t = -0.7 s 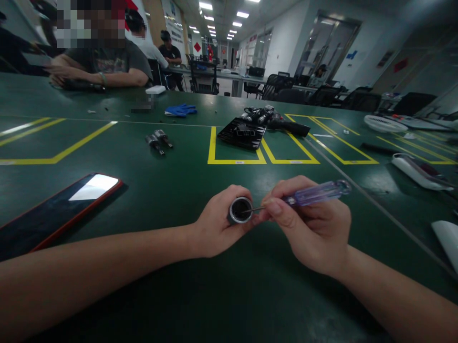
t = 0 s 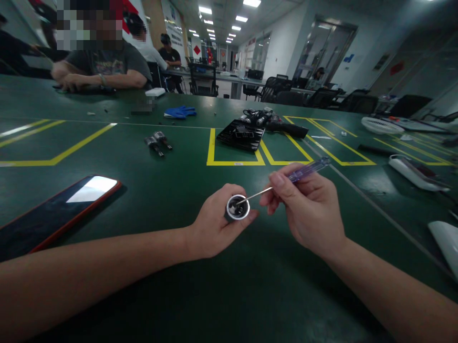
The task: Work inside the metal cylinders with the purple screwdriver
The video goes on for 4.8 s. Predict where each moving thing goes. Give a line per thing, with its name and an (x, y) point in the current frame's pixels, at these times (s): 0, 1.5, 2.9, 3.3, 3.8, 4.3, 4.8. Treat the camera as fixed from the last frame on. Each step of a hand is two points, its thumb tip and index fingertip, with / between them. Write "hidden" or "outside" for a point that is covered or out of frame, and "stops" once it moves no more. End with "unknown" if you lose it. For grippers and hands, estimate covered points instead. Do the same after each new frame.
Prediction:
hollow metal cylinder: (237, 208) (235, 215) (236, 214) (236, 214) (240, 214) (243, 216) (241, 211)
purple screwdriver: (288, 180) (269, 188) (296, 227) (294, 207) (310, 201) (287, 203) (290, 180)
left hand: (253, 214)/(247, 204) (254, 224)/(251, 212) (254, 227)/(248, 210) (257, 225)/(249, 209) (253, 218)/(247, 209) (252, 219)/(248, 215) (254, 215)/(247, 204)
right hand: (271, 181)/(273, 185) (231, 209)/(240, 217) (246, 236)/(253, 236) (256, 220)/(258, 219) (264, 215)/(264, 214) (252, 215)/(257, 219) (261, 191)/(265, 196)

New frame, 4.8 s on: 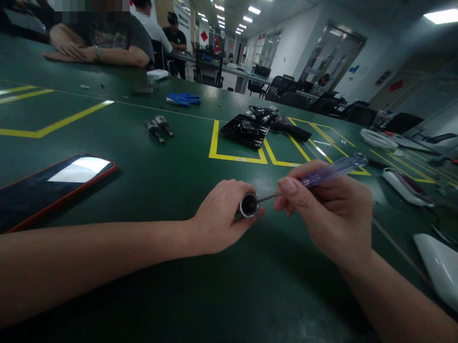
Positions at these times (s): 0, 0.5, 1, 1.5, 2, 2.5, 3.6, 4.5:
purple screwdriver: (313, 179) (310, 177) (310, 169) (294, 189) (311, 186) (306, 187) (340, 219) (325, 200)
right hand: (280, 188)/(282, 194) (262, 193)/(269, 200) (255, 192)/(265, 201) (254, 206)/(261, 212) (269, 195)/(274, 202) (263, 201)/(271, 211) (294, 222)/(294, 223) (300, 203)/(297, 209)

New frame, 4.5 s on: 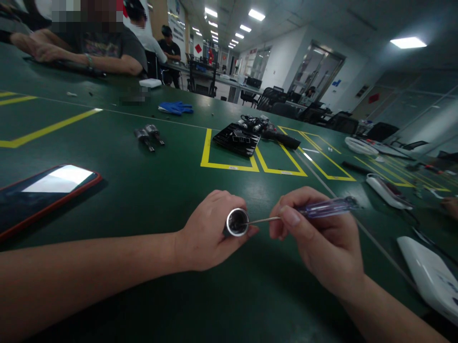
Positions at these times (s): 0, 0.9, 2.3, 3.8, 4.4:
purple screwdriver: (308, 212) (321, 268) (305, 288) (295, 201) (296, 201)
left hand: (251, 229)/(243, 218) (251, 231)/(244, 222) (253, 227)/(242, 219) (253, 239)/(249, 218) (256, 242)/(248, 221)
right hand: (285, 215)/(283, 222) (268, 264)/(268, 267) (272, 267)/(258, 258) (250, 214)/(261, 226) (250, 219)/(262, 225)

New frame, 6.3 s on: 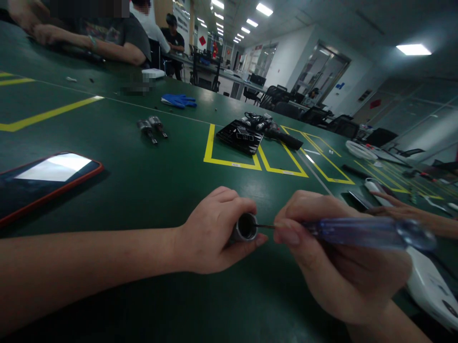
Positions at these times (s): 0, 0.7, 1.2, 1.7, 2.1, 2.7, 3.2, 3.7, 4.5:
purple screwdriver: (340, 231) (336, 209) (335, 226) (334, 234) (335, 238) (335, 237) (333, 236) (332, 238) (334, 240)
right hand: (276, 232)/(282, 236) (288, 218)/(290, 224) (280, 232)/(281, 232) (275, 233)/(278, 235) (272, 235)/(278, 237) (272, 230)/(273, 232) (276, 234)/(276, 235) (274, 236)/(277, 241) (275, 226)/(277, 238)

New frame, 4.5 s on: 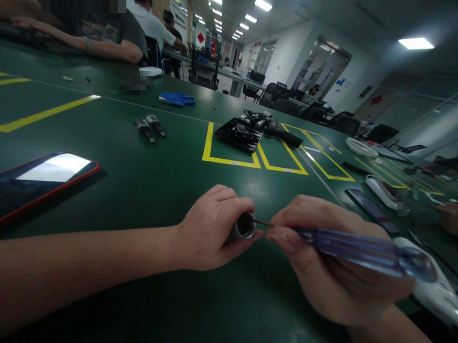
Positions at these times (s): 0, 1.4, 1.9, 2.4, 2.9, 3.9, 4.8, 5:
purple screwdriver: (336, 244) (331, 240) (347, 239) (330, 229) (330, 227) (335, 234) (349, 260) (347, 255)
right hand: (274, 229)/(275, 241) (270, 241)/(274, 243) (282, 237)/(283, 239) (274, 232)/(275, 229) (280, 232)/(278, 230) (287, 230)/(286, 234) (299, 243)/(296, 265) (295, 241)/(290, 259)

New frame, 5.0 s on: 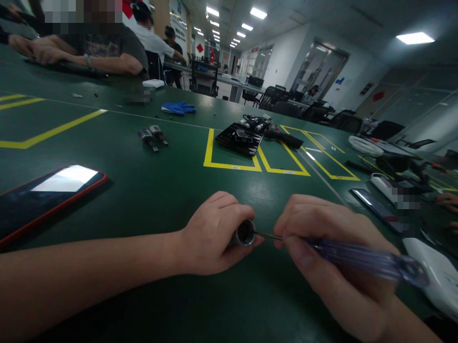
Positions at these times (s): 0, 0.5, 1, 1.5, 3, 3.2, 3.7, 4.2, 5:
hollow metal cylinder: (243, 233) (243, 230) (241, 223) (240, 216) (231, 211) (212, 216) (202, 254) (202, 260) (203, 249)
purple screwdriver: (336, 252) (308, 203) (322, 213) (310, 218) (283, 163) (267, 154) (249, 200) (258, 219) (246, 194)
left hand: (257, 243)/(253, 225) (257, 239)/(249, 222) (257, 232)/(248, 215) (251, 223)/(245, 211) (247, 219)/(241, 199) (231, 226)/(225, 204) (227, 265)/(217, 233) (224, 270)/(216, 242) (224, 258)/(217, 231)
right hand: (289, 242)/(284, 258) (283, 207)/(281, 219) (290, 211)/(285, 222) (285, 218)/(281, 221) (248, 172)/(256, 191) (220, 176)/(237, 200) (191, 230)/(209, 252) (208, 247)/(222, 267) (207, 231)/(218, 232)

